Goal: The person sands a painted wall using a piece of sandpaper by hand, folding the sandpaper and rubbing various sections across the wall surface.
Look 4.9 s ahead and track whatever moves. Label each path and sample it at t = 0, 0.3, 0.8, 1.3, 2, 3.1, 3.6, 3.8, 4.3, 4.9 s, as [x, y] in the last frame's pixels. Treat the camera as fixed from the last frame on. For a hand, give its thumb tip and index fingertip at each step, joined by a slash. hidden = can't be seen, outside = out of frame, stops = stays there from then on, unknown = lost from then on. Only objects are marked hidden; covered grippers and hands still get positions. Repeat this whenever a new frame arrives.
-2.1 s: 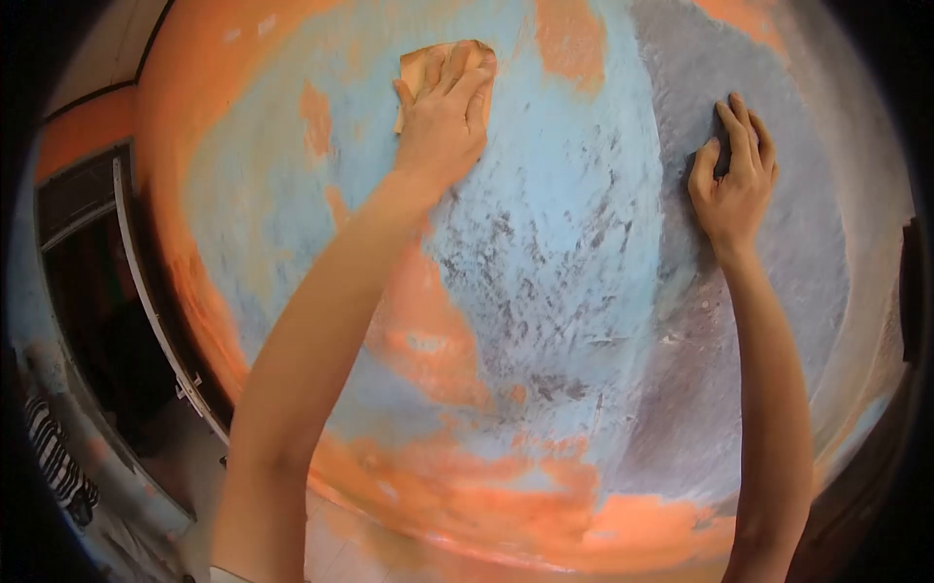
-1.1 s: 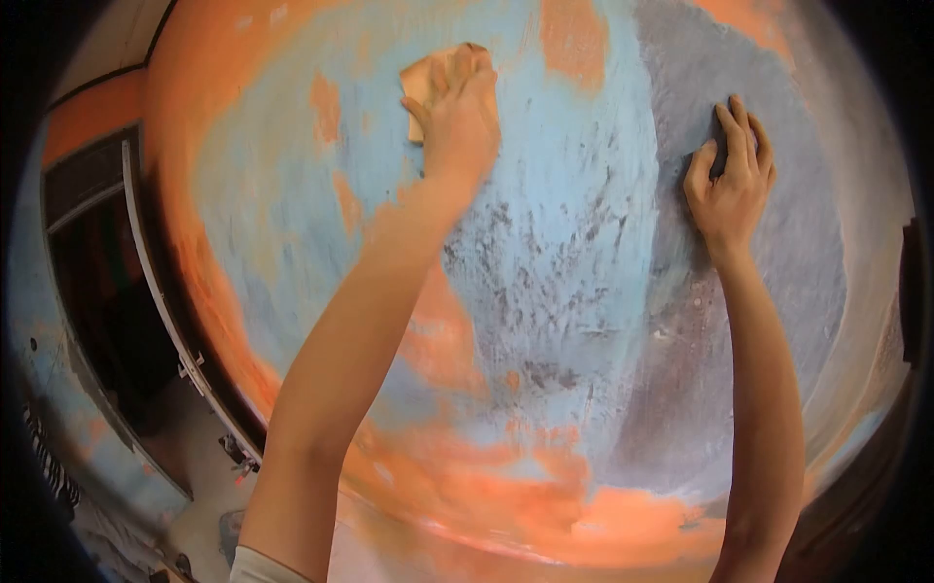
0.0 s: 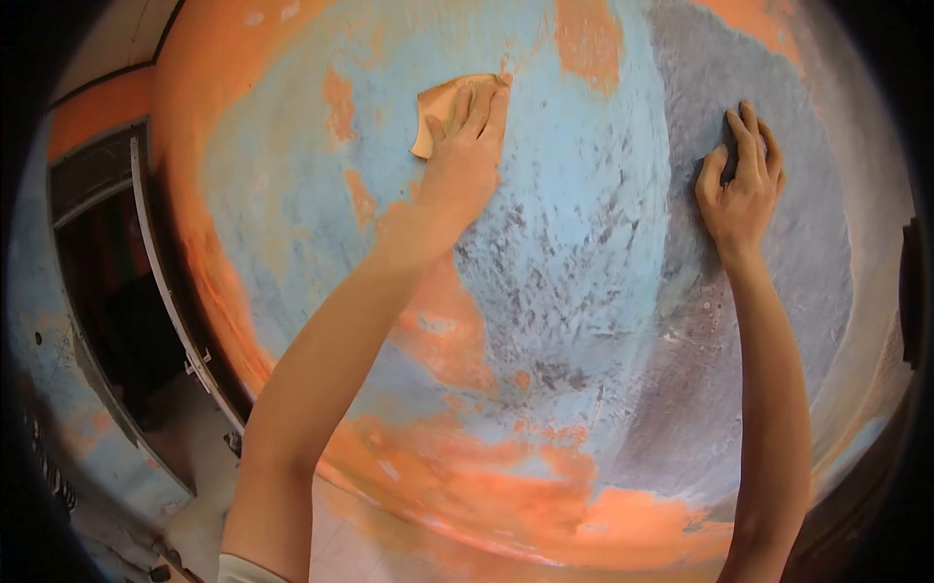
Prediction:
tan piece of sandpaper: [458, 117] [460, 114] [461, 92] [455, 89] [461, 89] [455, 98] [455, 77] [453, 96] [466, 119] [452, 136]
left hand: [491, 136]/[497, 95] [490, 124]/[499, 93] [486, 116]/[504, 70] [492, 99]/[502, 64] [488, 113]/[510, 70] [477, 111]/[496, 75] [482, 104]/[510, 67] [473, 123]/[505, 92] [476, 148]/[502, 83] [436, 217]/[438, 210]
right hand: [724, 154]/[729, 118] [724, 154]/[728, 114] [723, 151]/[730, 115] [723, 149]/[728, 113] [723, 155]/[729, 116] [725, 156]/[731, 115] [724, 155]/[730, 116] [724, 155]/[731, 116] [708, 155]/[713, 115] [425, 142]/[473, 96]

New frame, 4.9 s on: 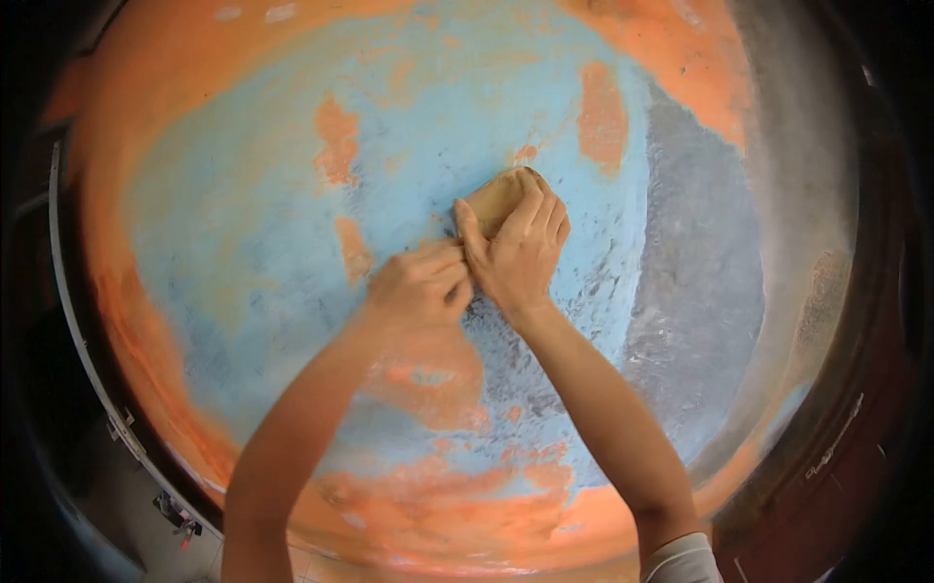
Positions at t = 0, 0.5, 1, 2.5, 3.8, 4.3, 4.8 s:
tan piece of sandpaper: [498, 204] [528, 202] [529, 198] [557, 188] [571, 166] [569, 179] [566, 175]
left hand: [461, 278]/[462, 270] [378, 182]/[363, 138] [372, 194]/[332, 156] [347, 194]/[309, 167] stops
right hand: [467, 206]/[524, 170] [523, 205]/[535, 171] [500, 206]/[525, 176] [534, 199]/[527, 157] [555, 188]/[535, 150] [552, 196]/[529, 162] [546, 191]/[532, 159]

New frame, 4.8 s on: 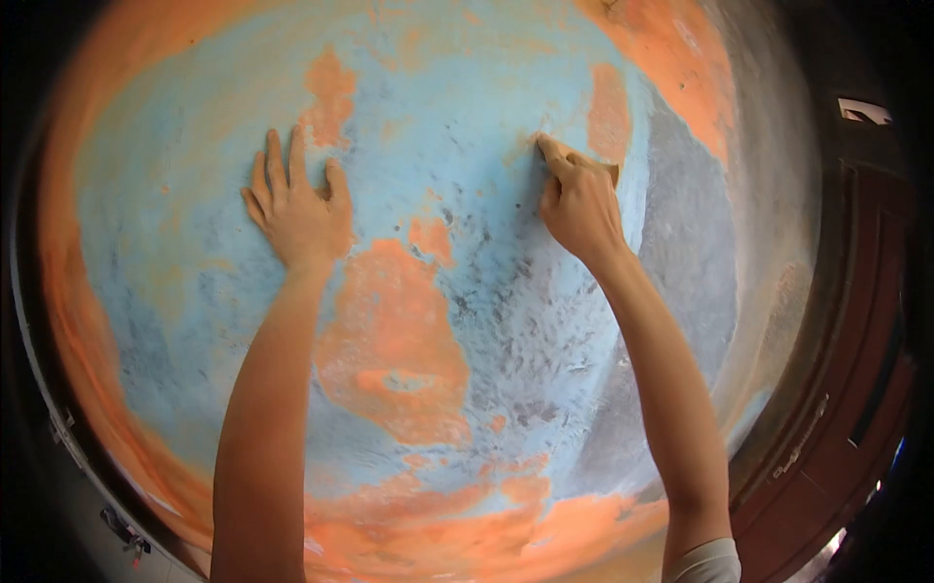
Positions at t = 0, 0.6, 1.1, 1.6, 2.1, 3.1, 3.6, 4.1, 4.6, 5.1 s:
tan piece of sandpaper: [578, 165] [575, 167] [581, 152] [585, 157] [578, 153] [591, 149] [588, 151] [588, 154] [538, 184] [560, 178]
right hand: [556, 180]/[544, 146] [558, 186]/[541, 147] [562, 169]/[546, 133] [567, 174]/[548, 141] [564, 168]/[549, 142] [577, 163]/[556, 134] [566, 165]/[546, 128] [568, 166]/[550, 137] [517, 204]/[498, 173] [530, 195]/[516, 158]

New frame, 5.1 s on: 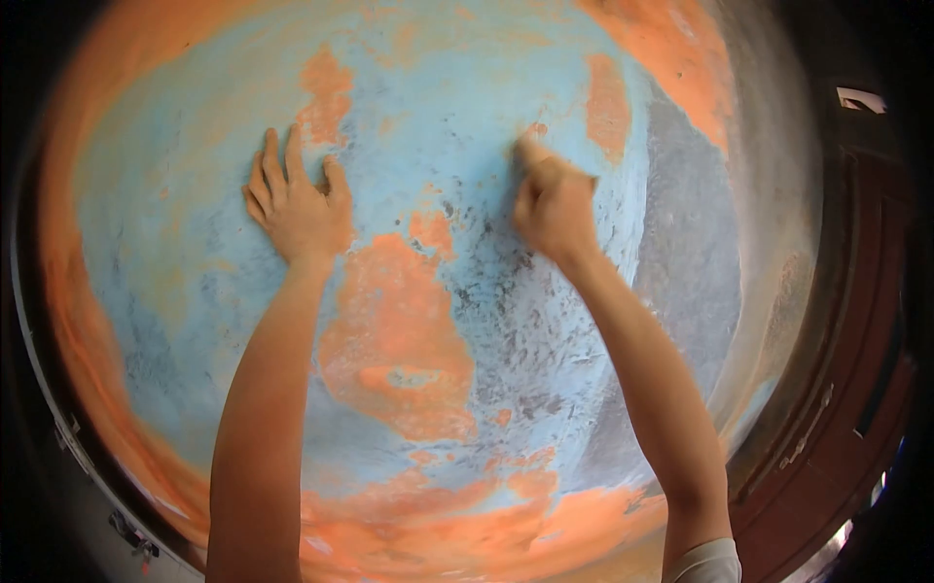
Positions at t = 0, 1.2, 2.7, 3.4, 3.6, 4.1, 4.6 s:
tan piece of sandpaper: [559, 169] [632, 161] [582, 119] [544, 162] [566, 128] [549, 128] [543, 147]
right hand: [530, 186]/[515, 150] [603, 154]/[600, 119] [559, 135]/[581, 103] [505, 213]/[518, 148] [503, 175]/[536, 119] [514, 164]/[529, 110] [495, 187]/[514, 131]

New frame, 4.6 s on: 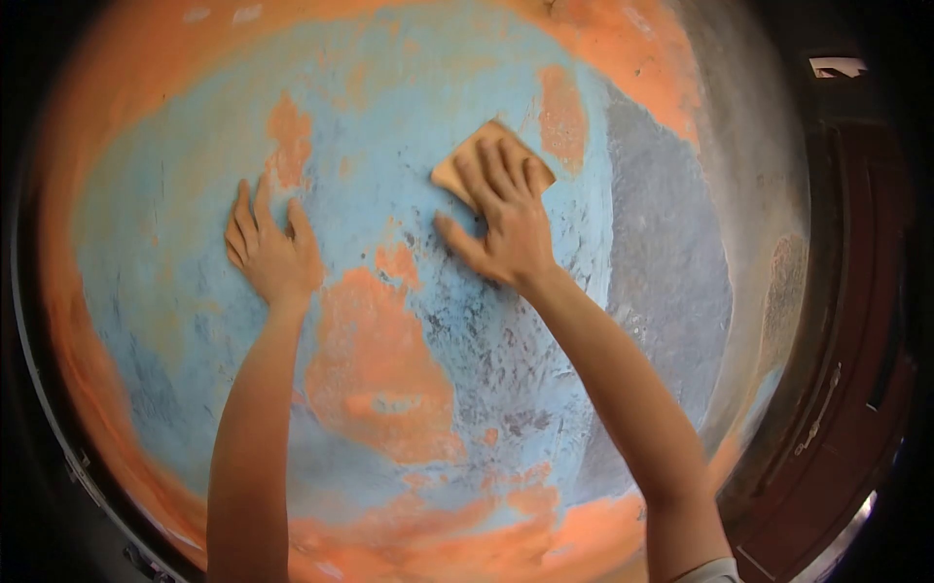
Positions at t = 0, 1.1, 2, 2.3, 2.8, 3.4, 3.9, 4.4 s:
tan piece of sandpaper: [493, 168] [502, 192] [465, 478] [463, 473] [458, 490] [427, 501] [435, 488] [466, 484]
left hand: [291, 205]/[264, 176] [289, 206]/[261, 176] [300, 205]/[265, 180] [304, 201]/[266, 177] [362, 348]/[362, 303] [370, 490]/[333, 463] unknown
right hand: [451, 213]/[463, 156] [459, 220]/[482, 169] [448, 504]/[448, 464] [438, 491]/[471, 455] [409, 508]/[429, 478] [404, 522]/[413, 492] [413, 498]/[425, 480] [438, 489]/[449, 473]

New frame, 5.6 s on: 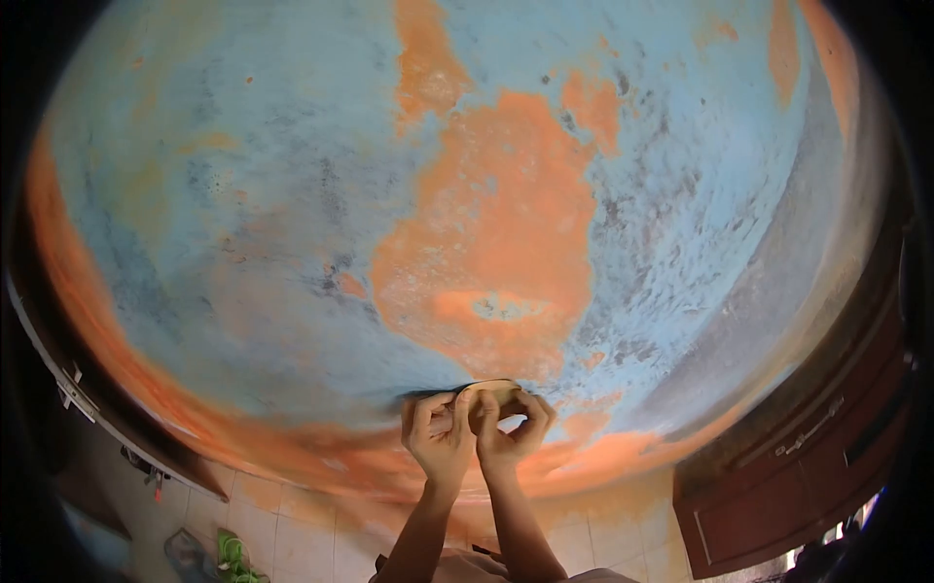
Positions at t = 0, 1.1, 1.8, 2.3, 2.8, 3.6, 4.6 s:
left hand: [462, 395]/[449, 399] [472, 393]/[454, 416] [481, 392]/[467, 399] [479, 396]/[474, 408] [463, 393]/[468, 404] stops
right hand: [482, 395]/[514, 392] [510, 391]/[517, 405] [511, 391]/[515, 395] [530, 390]/[529, 394] [542, 400]/[536, 401] [531, 386]/[529, 401] [532, 381]/[531, 406]

